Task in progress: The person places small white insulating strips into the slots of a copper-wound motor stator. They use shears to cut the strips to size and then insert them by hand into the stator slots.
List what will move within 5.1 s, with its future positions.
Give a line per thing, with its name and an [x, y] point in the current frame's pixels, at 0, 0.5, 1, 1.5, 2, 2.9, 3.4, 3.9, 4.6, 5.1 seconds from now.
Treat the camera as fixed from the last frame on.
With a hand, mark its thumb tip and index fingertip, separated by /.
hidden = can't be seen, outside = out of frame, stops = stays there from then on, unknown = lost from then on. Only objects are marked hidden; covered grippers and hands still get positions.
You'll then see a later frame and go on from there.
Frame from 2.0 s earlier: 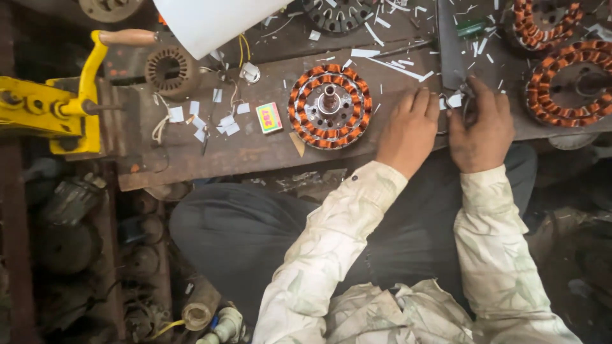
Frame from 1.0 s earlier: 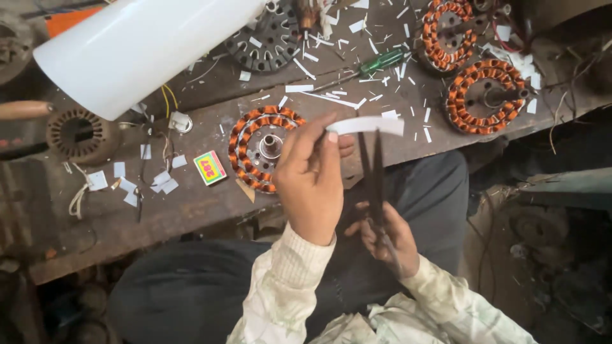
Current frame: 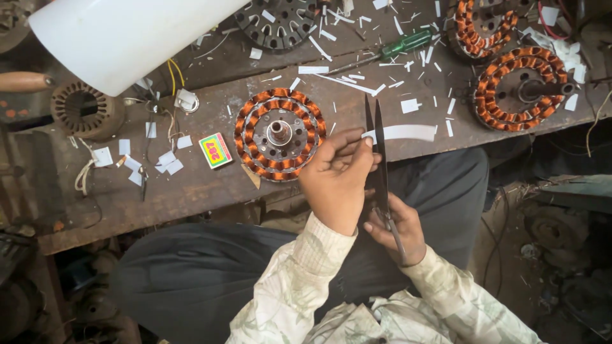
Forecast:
large metal shears: [382, 191] [386, 187] [382, 189] [379, 190] [397, 159] [386, 96] stops
long white insulating strip: [400, 132] [373, 121] stops
small white insulating piece: hidden [367, 136] [365, 133] [364, 135] [369, 149] [352, 194] [357, 201] [348, 200] [357, 197] [354, 199]
left hand: [367, 145]/[361, 133] [364, 141]/[365, 128] [363, 141]/[358, 127] [363, 142]/[356, 129] [370, 158]/[356, 133] [345, 199]/[342, 190] [350, 205]/[352, 197] [342, 201]/[341, 197] [357, 201]/[342, 182] [349, 202]/[350, 193]
right hand: [366, 228]/[367, 193] [373, 228]/[368, 192] [368, 235]/[366, 195] [367, 230]/[363, 197] [379, 201]/[395, 164] [364, 184]/[366, 170] [359, 204]/[362, 199] [355, 202]/[356, 193] [366, 194]/[357, 185] [363, 203]/[364, 197]

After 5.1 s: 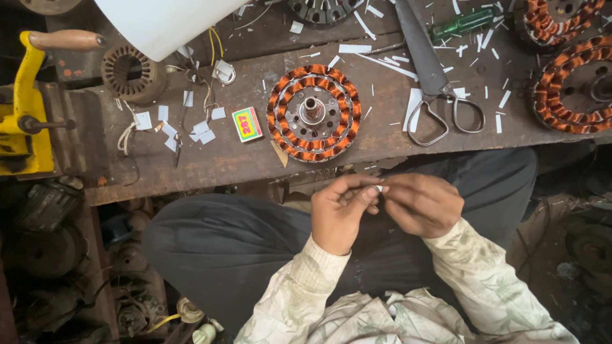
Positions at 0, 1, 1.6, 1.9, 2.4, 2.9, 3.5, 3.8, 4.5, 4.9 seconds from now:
copper-wound stator with shaft: [313, 113] [313, 113] [312, 101] [316, 113] [322, 151] [327, 166] [335, 167] [336, 161] [329, 137] [330, 137]
small white insulating piece: [379, 188] [421, 159] [425, 147] [419, 145] hidden hidden hidden hidden hidden hidden
left hand: [373, 190]/[376, 181] [356, 167]/[347, 139] [334, 127]/[330, 100] [316, 128]/[303, 94] [347, 180]/[315, 107] [351, 186]/[338, 133] [360, 193]/[352, 131] [372, 179]/[349, 161] [348, 149]/[330, 138] [343, 150]/[333, 139]
right hand: [388, 194]/[390, 187] [421, 165]/[430, 156] [428, 153]/[433, 136] [422, 149]/[424, 136] [406, 142]/[391, 140] [368, 167]/[365, 155] [380, 173]/[378, 168] [377, 153]/[381, 154] [364, 152]/[370, 145] [363, 151]/[368, 142]

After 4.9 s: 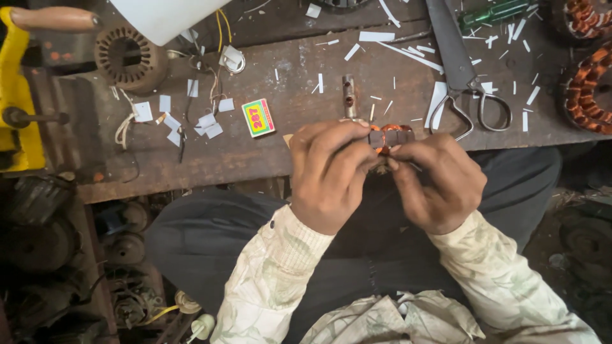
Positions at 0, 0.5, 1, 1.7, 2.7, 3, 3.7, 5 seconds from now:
copper-wound stator with shaft: [358, 140] [358, 139] [357, 139] [365, 156] [361, 154] [362, 155] stops
left hand: [374, 155]/[368, 145] [375, 153]/[367, 150] [359, 156]/[369, 154] [366, 168]/[380, 166] [366, 167]/[375, 168] [368, 171]/[377, 169] [370, 176]/[384, 167] [379, 177]/[385, 171]
right hand: [394, 155]/[403, 146] [394, 151]/[400, 147] [398, 155]/[405, 147] [405, 167]/[411, 162] [392, 171]/[397, 172] [396, 173]/[405, 169] [406, 176]/[406, 166] [402, 174]/[408, 170]

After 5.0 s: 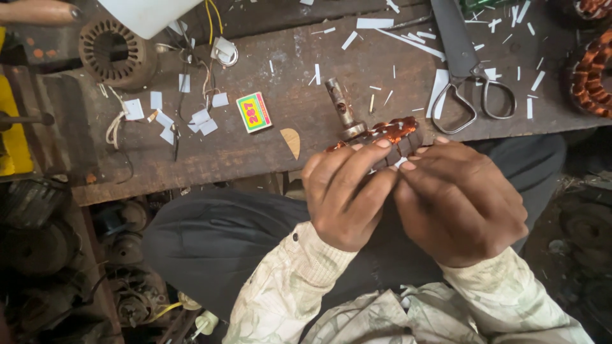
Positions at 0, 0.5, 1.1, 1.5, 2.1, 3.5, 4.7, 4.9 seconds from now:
copper-wound stator with shaft: [367, 153] [373, 146] [365, 147] [355, 143] [354, 146] [358, 171] stops
small white insulating piece: [401, 162] [408, 150] [396, 154] [378, 153] [377, 154] hidden hidden hidden
left hand: [382, 173]/[389, 167] [385, 170]/[388, 167] [386, 159]/[369, 161] [372, 157]/[339, 155] [372, 159]/[333, 168] [381, 214]/[375, 178] [386, 217]/[382, 177] [387, 217]/[383, 179]
right hand: [406, 170]/[414, 166] [409, 158]/[409, 154] [405, 159]/[422, 149] [386, 159]/[397, 148] [381, 152]/[399, 145] [376, 210]/[407, 200] [402, 208]/[408, 200] [403, 208]/[411, 200]

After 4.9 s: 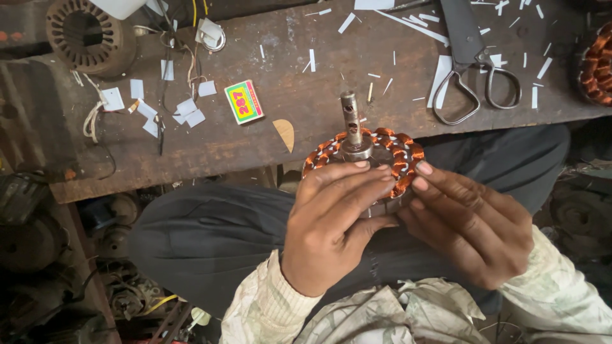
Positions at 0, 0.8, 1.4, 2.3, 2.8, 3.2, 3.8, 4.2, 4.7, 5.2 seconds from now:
copper-wound stator with shaft: [362, 169] [346, 161] [333, 136] [340, 147] [343, 138] [340, 135] [339, 134] [339, 138] [340, 139] [345, 166]
left hand: [389, 219]/[387, 179] [366, 182]/[320, 144] [352, 190]/[311, 142] [334, 160]/[325, 131] [337, 155]/[325, 122] [336, 155]/[336, 146] [334, 159]/[339, 148] [342, 154]/[331, 153] [337, 156]/[332, 155] [363, 192]/[344, 168]
right hand: [407, 207]/[415, 200] [374, 180]/[395, 172] [360, 191]/[370, 175] [377, 150]/[381, 144] [393, 144]/[379, 138] [373, 136]/[374, 133] [368, 141]/[373, 137] [363, 142]/[369, 140] [368, 146]/[368, 145] [379, 176]/[381, 180]

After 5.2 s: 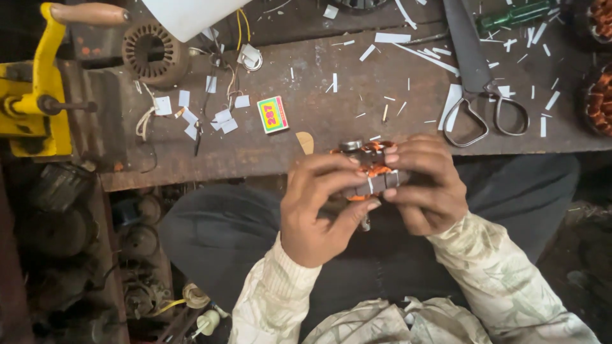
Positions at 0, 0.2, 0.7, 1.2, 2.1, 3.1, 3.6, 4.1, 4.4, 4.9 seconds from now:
copper-wound stator with shaft: [359, 176] [354, 177] [354, 176] [350, 159] [356, 154] [354, 149] [350, 152] [347, 147] [344, 146] [340, 144]
left hand: [374, 200]/[357, 176] [378, 210]/[360, 186] [378, 209]/[357, 186] [343, 179]/[333, 148] [345, 185]/[338, 160] [357, 165]/[351, 129] [366, 169]/[350, 135] [355, 158]/[352, 150] [353, 159]/[348, 159] [346, 158]/[342, 155]
right hand: [390, 189]/[391, 191] [387, 192]/[393, 197] [374, 199]/[393, 200] [414, 165]/[410, 153] [422, 162]/[426, 153] [387, 159]/[402, 157] [380, 155]/[396, 152] [381, 151]/[387, 153] [372, 153]/[381, 153] [369, 154]/[371, 155]

